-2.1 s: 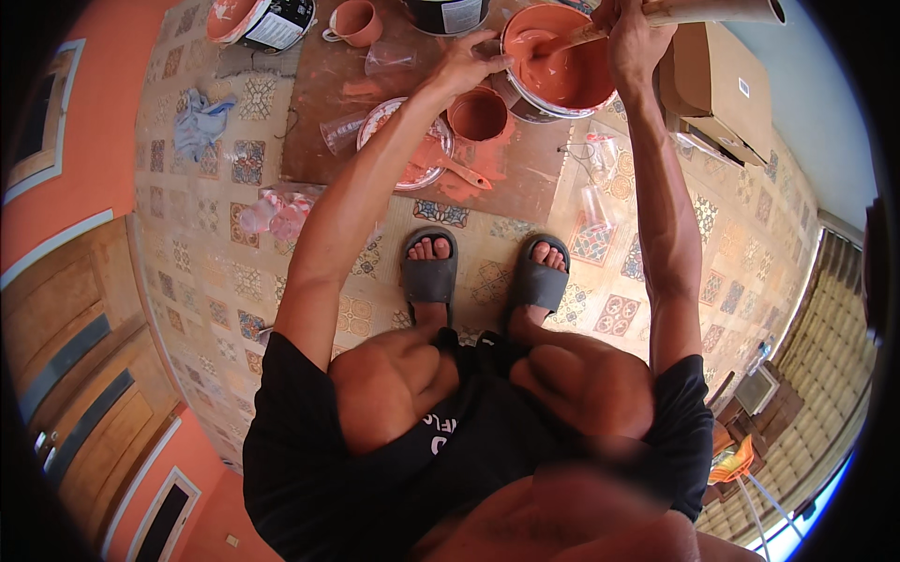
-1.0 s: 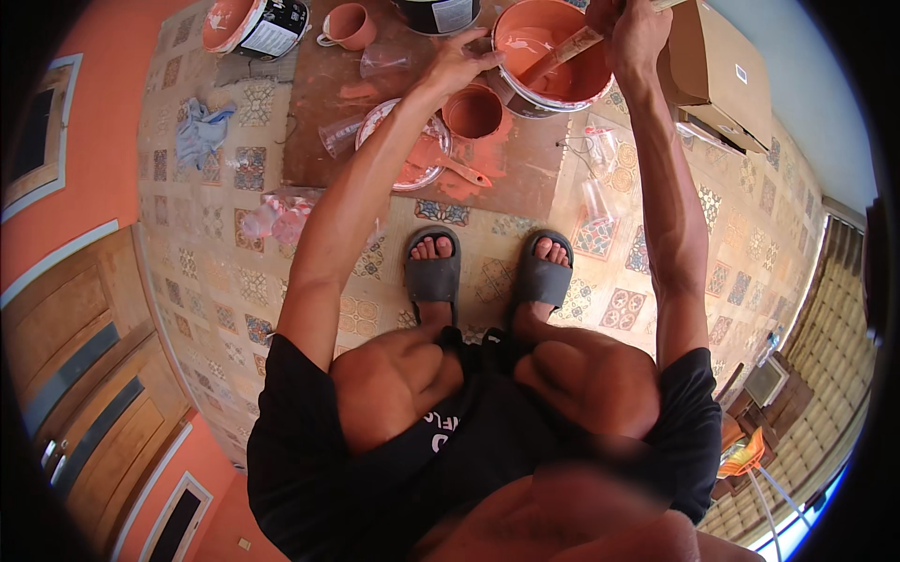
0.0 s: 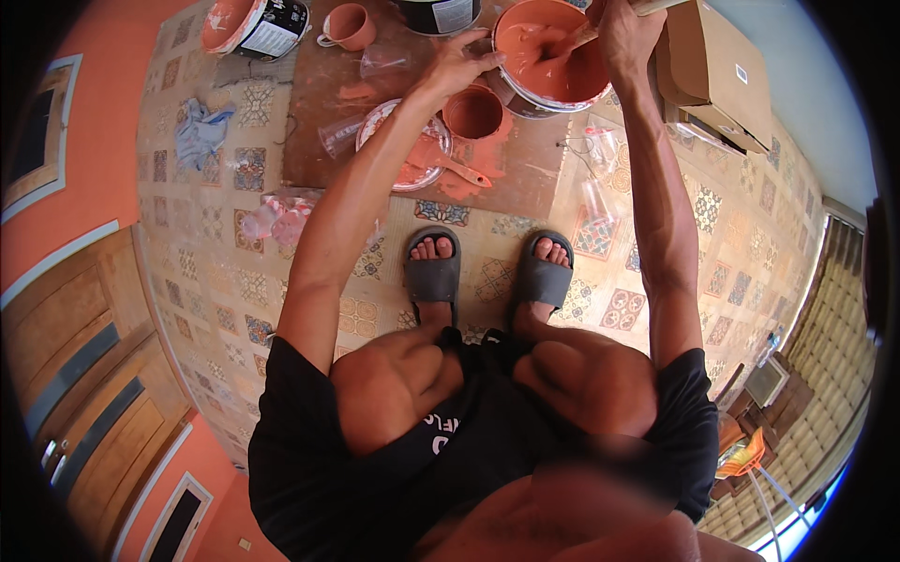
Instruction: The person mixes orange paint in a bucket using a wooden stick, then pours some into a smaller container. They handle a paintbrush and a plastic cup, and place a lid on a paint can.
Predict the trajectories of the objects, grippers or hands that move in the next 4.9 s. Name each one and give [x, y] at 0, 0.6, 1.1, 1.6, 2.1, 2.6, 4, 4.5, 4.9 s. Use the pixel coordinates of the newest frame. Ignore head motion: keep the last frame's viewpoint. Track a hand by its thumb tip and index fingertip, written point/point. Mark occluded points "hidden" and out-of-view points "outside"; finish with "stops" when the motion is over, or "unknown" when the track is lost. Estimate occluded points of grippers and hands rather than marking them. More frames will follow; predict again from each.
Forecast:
wooden stirring stick: [596, 28] [596, 28] [569, 37] [583, 34] [608, 24] [574, 49] [567, 25] [575, 49] [555, 49]
right hand: outside outside outside outside outside outside/[576, 3] outside outside outside

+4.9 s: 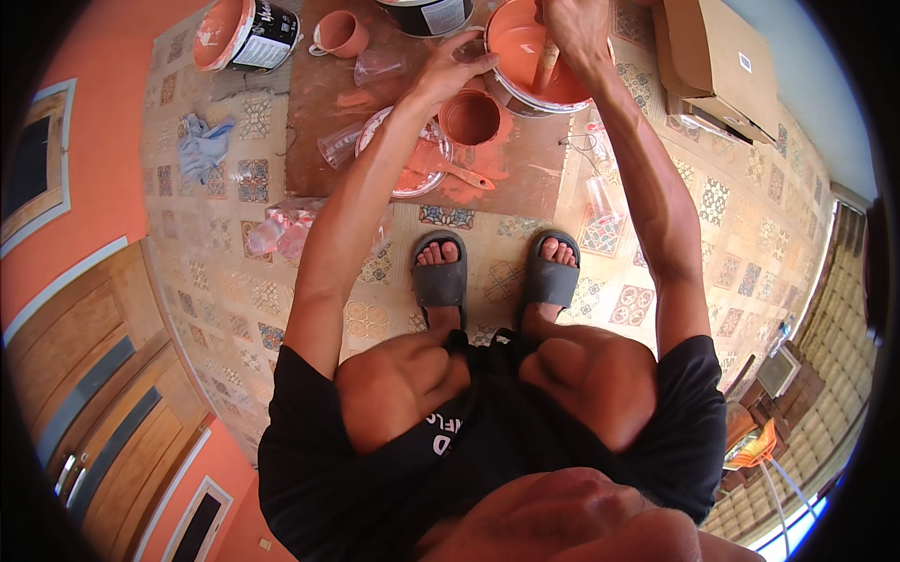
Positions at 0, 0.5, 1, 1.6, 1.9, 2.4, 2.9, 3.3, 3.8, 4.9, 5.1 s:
wooden stirring stick: [550, 49] [567, 20] [559, 44] [559, 40] [561, 42] [545, 26] [566, 46] [566, 64] [551, 29] [557, 26] [553, 61]

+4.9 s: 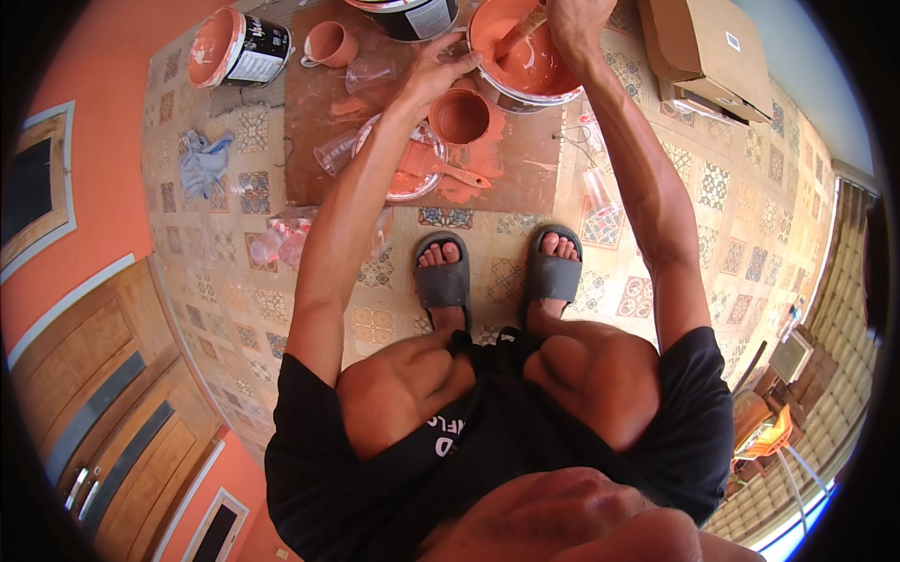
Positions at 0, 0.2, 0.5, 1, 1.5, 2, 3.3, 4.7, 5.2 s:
wooden stirring stick: [536, 18] [535, 53] [536, 4] [555, 43] [560, 26] [550, 19] [562, 32] [557, 28] [564, 5]

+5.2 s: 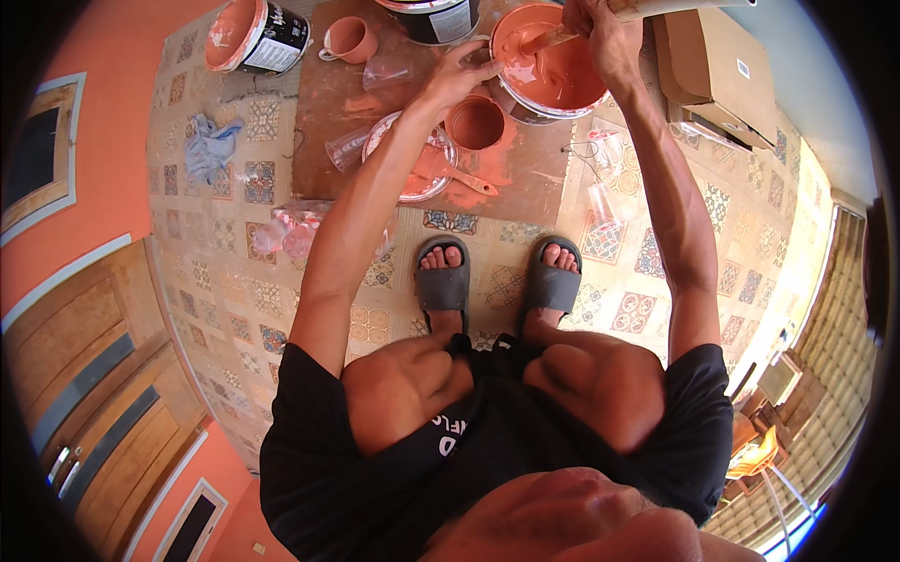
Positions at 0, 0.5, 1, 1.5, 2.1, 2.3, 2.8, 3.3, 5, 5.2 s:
wooden stirring stick: [588, 24] [582, 44] [582, 49] [575, 44] [575, 49] [577, 40] [581, 33] [586, 32] [592, 37] [591, 43]

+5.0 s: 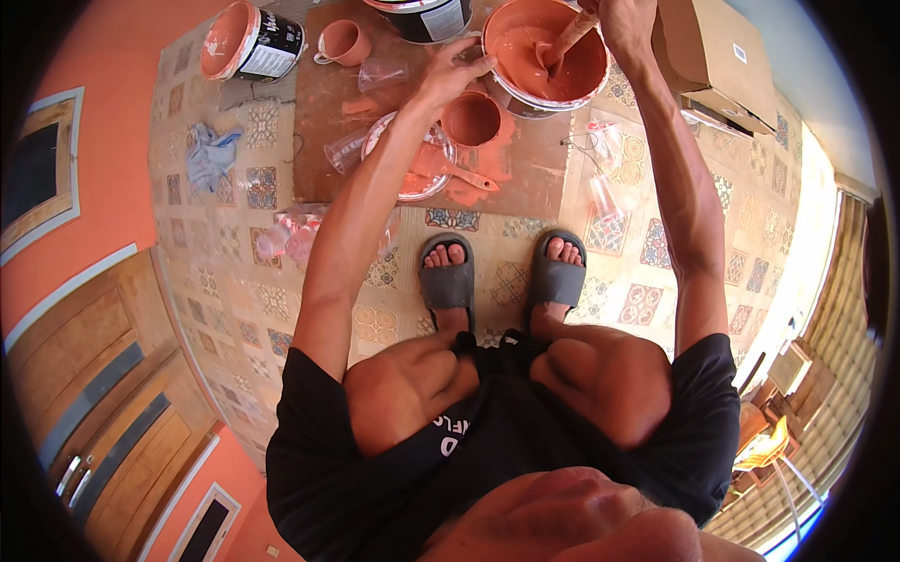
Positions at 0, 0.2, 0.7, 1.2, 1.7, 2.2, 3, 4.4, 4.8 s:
wooden stirring stick: [582, 22] [582, 29] [550, 22] [569, 22] [559, 32] [544, 20] [569, 8] [587, 19] [569, 10]

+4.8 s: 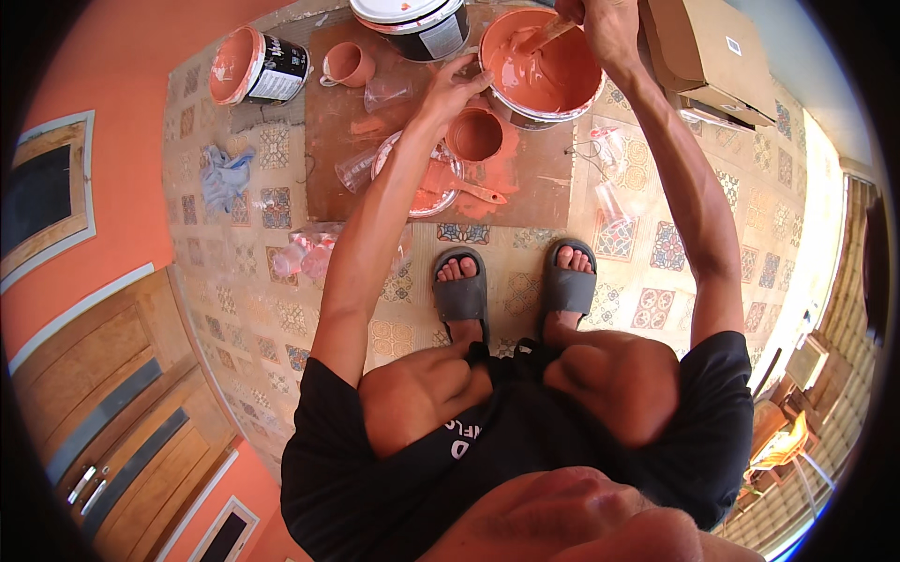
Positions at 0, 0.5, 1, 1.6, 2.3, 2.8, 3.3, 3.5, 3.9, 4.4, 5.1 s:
wooden stirring stick: [560, 25] [578, 40] [546, 41] [553, 25] [548, 28] [536, 58] [615, 24] [637, 27] [675, 26] [662, 49] [661, 53]
right hand: outside outside outside/[566, 7] outside outside outside/[514, 12] outside unknown

